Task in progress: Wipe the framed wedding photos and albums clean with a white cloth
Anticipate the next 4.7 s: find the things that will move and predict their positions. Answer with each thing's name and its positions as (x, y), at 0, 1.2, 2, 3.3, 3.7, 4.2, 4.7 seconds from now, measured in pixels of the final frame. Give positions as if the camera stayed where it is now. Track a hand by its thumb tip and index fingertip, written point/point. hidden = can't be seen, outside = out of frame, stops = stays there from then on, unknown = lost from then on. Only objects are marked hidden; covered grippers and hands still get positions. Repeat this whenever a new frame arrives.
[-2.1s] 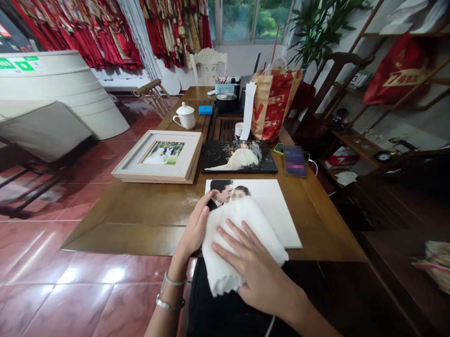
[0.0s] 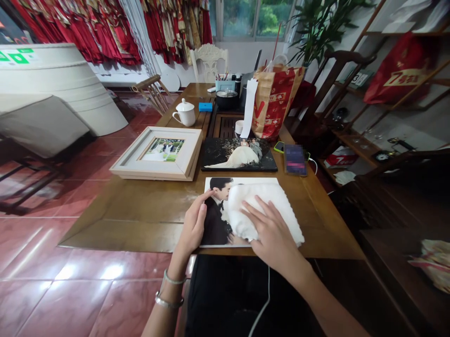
white cloth: (264, 212) (258, 222) (279, 204) (288, 243) (266, 184) (283, 236) (265, 178)
left hand: (205, 203)/(215, 194) (220, 212)/(223, 198) stops
right hand: (258, 238)/(239, 210) (272, 256)/(232, 226) (280, 228)/(254, 203) (310, 274)/(267, 249) (269, 201)/(246, 184) (305, 268)/(258, 237) (264, 192)/(245, 174)

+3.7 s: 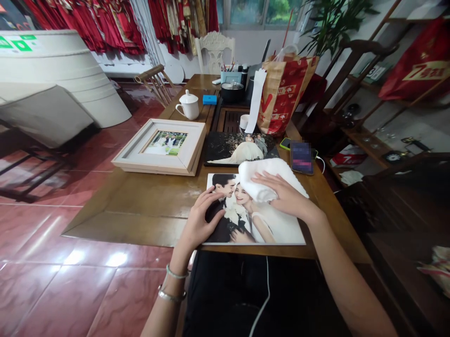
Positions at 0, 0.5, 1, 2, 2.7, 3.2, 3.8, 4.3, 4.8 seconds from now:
white cloth: (271, 182) (287, 236) (270, 176) (273, 184) (285, 184) (280, 221) (273, 185) (289, 213) (266, 212)
right hand: (273, 199)/(250, 180) (309, 270)/(261, 236) (268, 190)/(249, 171) (270, 203)/(249, 182) (290, 203)/(267, 184) (306, 252)/(261, 232) (265, 204)/(249, 183) (302, 240)/(272, 214) (266, 241)/(237, 209)

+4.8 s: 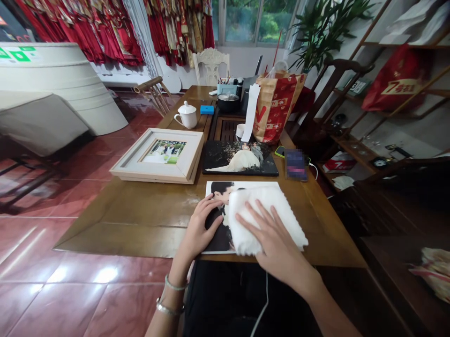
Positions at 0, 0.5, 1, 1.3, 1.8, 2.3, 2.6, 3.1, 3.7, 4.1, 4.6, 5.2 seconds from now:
white cloth: (264, 219) (292, 213) (254, 243) (241, 251) (274, 205) (228, 191) (272, 194) (240, 217) (288, 212) (261, 202) (288, 214) (282, 209)
left hand: (221, 216)/(225, 204) (222, 215)/(225, 204) (208, 205)/(222, 201) (204, 209)/(220, 200) (223, 218)/(224, 204) (223, 218)/(223, 212) (224, 217)/(225, 208) (207, 209)/(212, 196) (218, 212)/(222, 207) (217, 212)/(222, 207) (217, 212)/(220, 211) (217, 212)/(220, 213)
right hand: (266, 248)/(236, 217) (281, 228)/(267, 202) (265, 284)/(224, 247) (248, 293)/(209, 256) (271, 226)/(251, 200) (218, 203)/(209, 187) (263, 205)/(255, 184) (231, 243)/(213, 215) (296, 235)/(269, 207) (254, 226)/(235, 198) (298, 241)/(266, 215) (287, 239)/(254, 211)

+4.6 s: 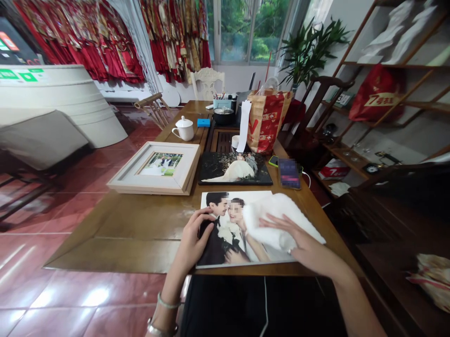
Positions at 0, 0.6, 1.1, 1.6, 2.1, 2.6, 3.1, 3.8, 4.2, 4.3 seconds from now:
white cloth: (281, 223) (275, 218) (285, 218) (273, 208) (281, 215) (254, 241) (266, 208) (259, 201) (235, 247) (247, 258)
left hand: (212, 223)/(215, 222) (212, 223)/(215, 224) (212, 223)/(215, 224) (212, 223)/(215, 224) (212, 223)/(215, 224) (211, 223)/(215, 221) (212, 223)/(215, 222) (212, 224)/(216, 220) (200, 223)/(208, 205) (208, 222)/(217, 210)
right hand: (293, 251)/(260, 225) (281, 249)/(249, 221) (292, 243)/(262, 220) (275, 234)/(250, 212) (277, 235)/(255, 212) (257, 274)/(224, 244) (258, 221)/(245, 203) (251, 214)/(240, 196) (245, 288)/(208, 253) (266, 308)/(220, 265)

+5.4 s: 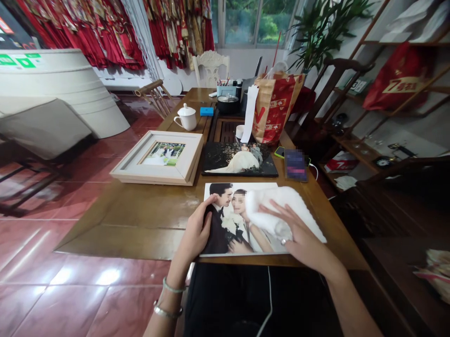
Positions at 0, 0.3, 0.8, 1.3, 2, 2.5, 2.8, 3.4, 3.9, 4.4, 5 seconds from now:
white cloth: (283, 214) (261, 191) (288, 217) (245, 233) (266, 194) (281, 227) (275, 195) (264, 238) (241, 189) (273, 191) (284, 234)
right hand: (288, 240)/(260, 210) (247, 205)/(238, 183) (286, 241)/(260, 211) (246, 269)/(216, 234) (255, 209)/(244, 188) (284, 263)/(249, 229) (264, 212)/(251, 189) (284, 272)/(241, 244) (227, 203)/(220, 186) (266, 205)/(253, 184) (293, 266)/(259, 235)

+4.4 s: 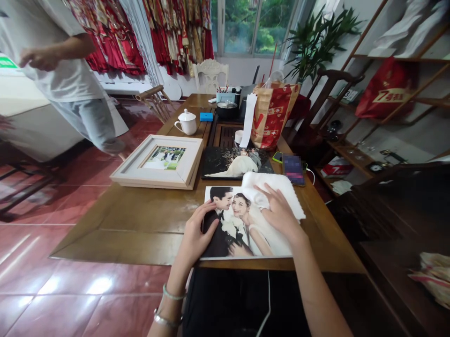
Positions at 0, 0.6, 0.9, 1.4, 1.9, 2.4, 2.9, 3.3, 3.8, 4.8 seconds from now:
white cloth: (272, 195) (284, 238) (274, 195) (265, 259) (269, 195) (263, 241) (260, 220) (246, 257) (268, 204) (260, 229)
right hand: (265, 209)/(252, 188) (293, 270)/(259, 239) (270, 211)/(252, 186) (266, 294)/(235, 256) (255, 207)/(246, 185) (273, 275)/(235, 242) (249, 244)/(232, 211) (254, 301)/(216, 264) (257, 218)/(249, 193) (256, 260)/(231, 222)

